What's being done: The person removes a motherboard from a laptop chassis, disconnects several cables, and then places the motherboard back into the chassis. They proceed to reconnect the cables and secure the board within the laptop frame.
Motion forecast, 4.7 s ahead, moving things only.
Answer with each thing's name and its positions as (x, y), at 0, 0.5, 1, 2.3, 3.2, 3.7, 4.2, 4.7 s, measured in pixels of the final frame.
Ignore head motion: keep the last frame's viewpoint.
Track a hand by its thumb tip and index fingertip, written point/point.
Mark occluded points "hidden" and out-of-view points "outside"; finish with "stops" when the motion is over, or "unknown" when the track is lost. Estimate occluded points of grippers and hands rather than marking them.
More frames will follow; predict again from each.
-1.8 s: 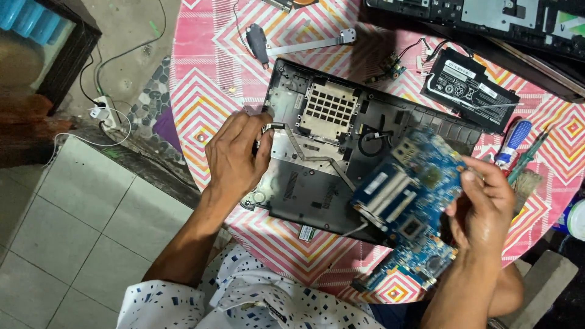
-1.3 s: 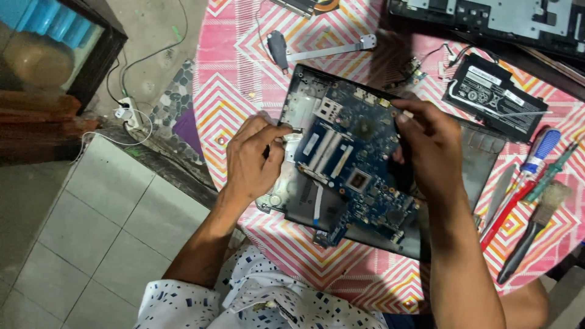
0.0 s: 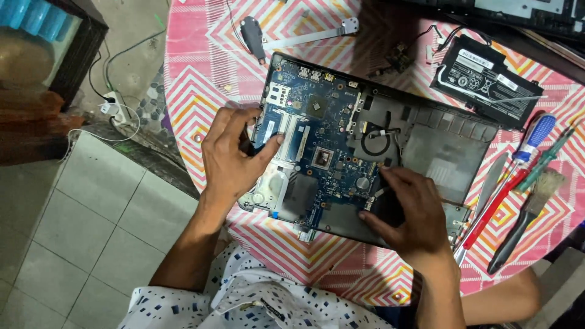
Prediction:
blue laptop motherboard: (320, 142) (321, 139) (323, 139) (325, 142) (329, 145) (268, 186) (415, 240) (526, 281)
laptop palmrest frame with silver metal plate: (507, 9) (507, 9) (507, 9) (507, 9) (507, 9) (507, 9) (516, 4) outside
left hand: (280, 134)/(260, 112) (279, 132)/(265, 113) (274, 128)/(266, 112) (270, 126)/(267, 116) (265, 132)/(263, 119) (214, 165)/(219, 139) outside outside
right hand: (364, 213)/(383, 167) (361, 206)/(379, 165) (361, 204)/(379, 170) (363, 206)/(379, 175) (375, 209)/(385, 178) (347, 282)/(365, 217) unknown

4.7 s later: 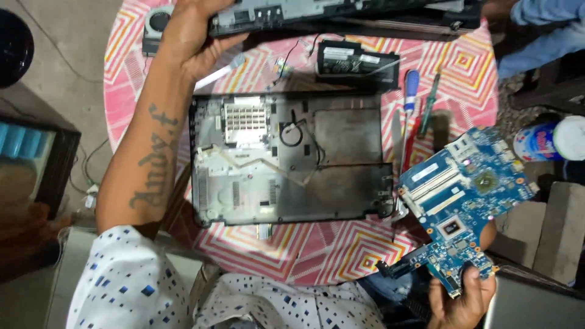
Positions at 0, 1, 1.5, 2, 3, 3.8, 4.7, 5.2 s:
blue laptop motherboard: (459, 206) hidden hidden hidden (280, 190) (259, 165) (251, 153) (247, 155)
laptop palmrest frame with silver metal plate: (338, 7) (303, 133) (300, 174) (304, 165) (301, 148) stops
left hand: outside (190, 180)/(190, 173) (208, 211)/(211, 207) (202, 187)/(192, 192) (191, 168)/(184, 150) (216, 202)/(212, 193) (199, 209)/(180, 182) (203, 206)/(179, 183)

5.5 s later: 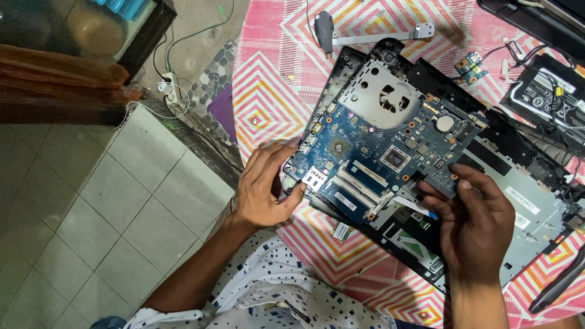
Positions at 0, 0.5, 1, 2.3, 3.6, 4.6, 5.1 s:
left hand: (305, 182)/(295, 148) (304, 179)/(293, 148) (310, 182)/(302, 155) (319, 178)/(309, 154) stops
right hand: (461, 182)/(453, 171) (428, 194)/(453, 165) (423, 182)/(438, 162) (420, 224)/(430, 211) (428, 232)/(415, 226) (488, 238)/(484, 240) (463, 232)/(465, 225)

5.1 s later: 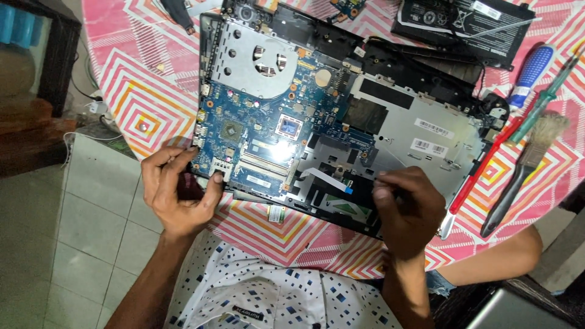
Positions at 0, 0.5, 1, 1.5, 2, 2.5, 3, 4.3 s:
white ribbon cable with blue tip: (327, 179) (325, 179) (323, 177) (323, 177) (324, 177) (323, 176) (324, 177) (309, 188)
left hand: (222, 170)/(198, 150) (216, 169)/(195, 150) (219, 170)/(194, 150) (222, 171)/(193, 151) (222, 170)/(193, 152) (222, 170)/(193, 152) (230, 180)/(203, 154) (281, 201)/(282, 172)
right hand: (377, 184)/(380, 176) (337, 191)/(340, 178) (344, 188)/(337, 180) (344, 188)/(339, 177) (345, 187)/(340, 177) (346, 187)/(341, 179) (346, 187)/(343, 179) (326, 194)/(317, 190)

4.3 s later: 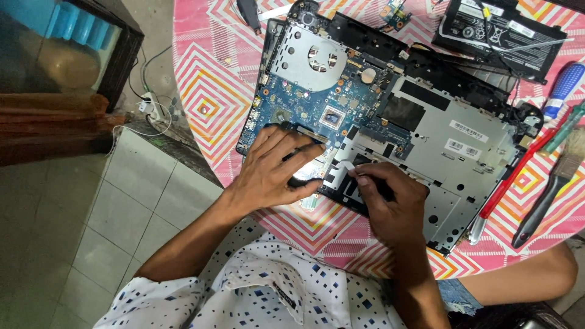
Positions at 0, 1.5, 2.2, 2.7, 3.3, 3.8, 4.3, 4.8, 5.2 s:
blue laptop motherboard: (318, 117) (324, 110) (318, 95) (320, 103) (320, 106) (318, 108) (319, 107) (317, 119) (320, 117)
left hand: (319, 179)/(324, 152) (339, 180)/(356, 160) (321, 169)/(327, 142) (335, 157)/(346, 152) (314, 96)/(317, 73) (267, 77)/(272, 53) (273, 81)/(271, 59) (259, 90)/(263, 76) (245, 122)/(241, 116)
right hand: (364, 172)/(355, 169) (365, 189)/(367, 188) (368, 184)/(365, 171) (364, 179)/(366, 171) (348, 181)/(347, 179) (352, 179)/(350, 176) (340, 172)/(344, 157) (315, 176)/(317, 159) (319, 177)/(322, 160)

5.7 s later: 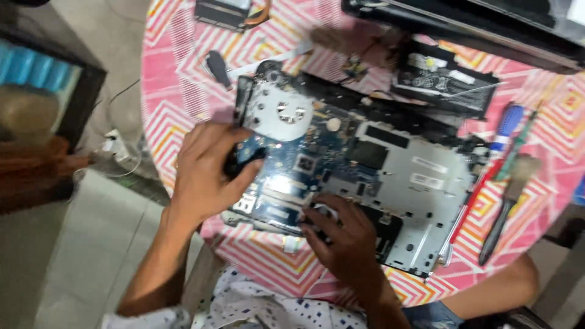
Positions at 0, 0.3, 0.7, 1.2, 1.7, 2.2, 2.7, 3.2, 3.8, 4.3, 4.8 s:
white ribbon cable with blue tip: (324, 210) (341, 207) stops
left hand: (261, 159)/(252, 135) (346, 136)/(364, 85) (344, 131)/(354, 88) stops
right hand: (301, 222)/(304, 211) (346, 213)/(347, 185) (379, 94)/(373, 83) (366, 102)/(363, 97) (364, 101)/(365, 100) stops

